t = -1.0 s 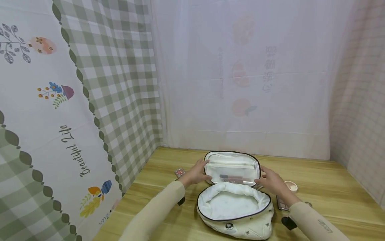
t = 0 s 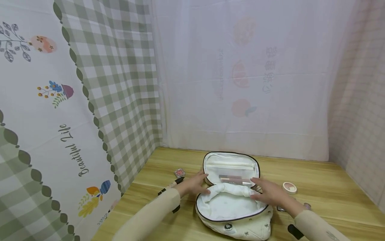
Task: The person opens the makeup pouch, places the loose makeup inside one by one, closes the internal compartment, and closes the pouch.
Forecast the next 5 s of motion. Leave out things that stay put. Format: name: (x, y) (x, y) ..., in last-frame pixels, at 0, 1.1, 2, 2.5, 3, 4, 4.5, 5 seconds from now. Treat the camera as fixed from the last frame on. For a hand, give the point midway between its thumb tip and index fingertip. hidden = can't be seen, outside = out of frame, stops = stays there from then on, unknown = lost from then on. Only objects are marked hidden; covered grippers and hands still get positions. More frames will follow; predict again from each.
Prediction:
small clear square case of pink makeup: (179, 173) (179, 173) (179, 173) (179, 173) (178, 172) (179, 171) (181, 165) (196, 171)
left hand: (214, 184) (179, 178) (174, 174) (175, 176) (180, 172) (182, 173) (185, 166) (199, 170)
right hand: (255, 190) (260, 213) (258, 217) stops

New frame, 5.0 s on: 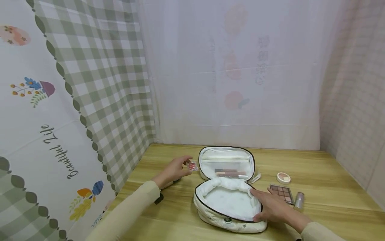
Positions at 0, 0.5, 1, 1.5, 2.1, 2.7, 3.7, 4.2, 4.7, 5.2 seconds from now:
small clear square case of pink makeup: (192, 166) (202, 174) (213, 184) (218, 192) (217, 195) stops
left hand: (196, 165) (207, 173) (217, 183) (223, 192) (221, 196) (219, 197) (218, 194) (196, 182) (173, 179) (167, 185)

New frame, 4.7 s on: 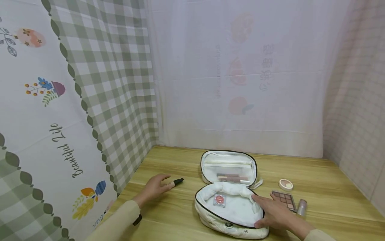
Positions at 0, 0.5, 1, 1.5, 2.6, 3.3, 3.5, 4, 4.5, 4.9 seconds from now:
beige and black concealer tube: (171, 185) (171, 185) (170, 186) (170, 185) (184, 172) (209, 176) (216, 182) (225, 202) (227, 212) (226, 214)
left hand: (175, 182) (169, 187) (170, 189) (170, 190) (183, 176) (207, 179) (214, 185) (222, 202) (221, 214) (221, 215)

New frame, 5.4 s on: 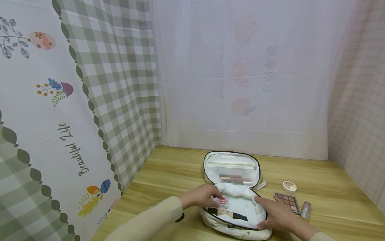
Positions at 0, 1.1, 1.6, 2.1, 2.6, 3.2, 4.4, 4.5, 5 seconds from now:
left hand: (226, 205) (216, 202) (214, 205) (215, 211) stops

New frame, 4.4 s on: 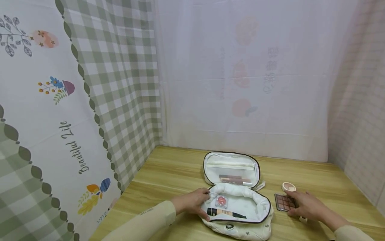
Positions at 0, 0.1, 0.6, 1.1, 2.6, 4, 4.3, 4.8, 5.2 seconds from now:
eyeshadow palette: (286, 204) (285, 203) (284, 200) (280, 194) (244, 200) (236, 203) stops
right hand: (291, 204) (291, 204) (290, 202) (286, 194) (248, 200) (239, 203) (237, 205) (244, 193) (258, 186)

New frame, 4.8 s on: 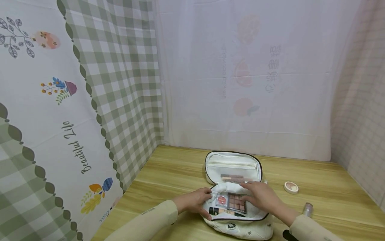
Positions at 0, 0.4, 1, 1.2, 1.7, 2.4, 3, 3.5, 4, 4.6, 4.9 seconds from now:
round white blush compact: (291, 187) (291, 187) (291, 187) (291, 187) (291, 187) (291, 187) (287, 186) (282, 184) (277, 184) (270, 184) (267, 184)
right hand: (246, 193) (260, 186) (285, 180) (292, 179) (298, 184) (296, 187) (293, 186) (288, 184) (282, 183) (273, 184) (271, 184)

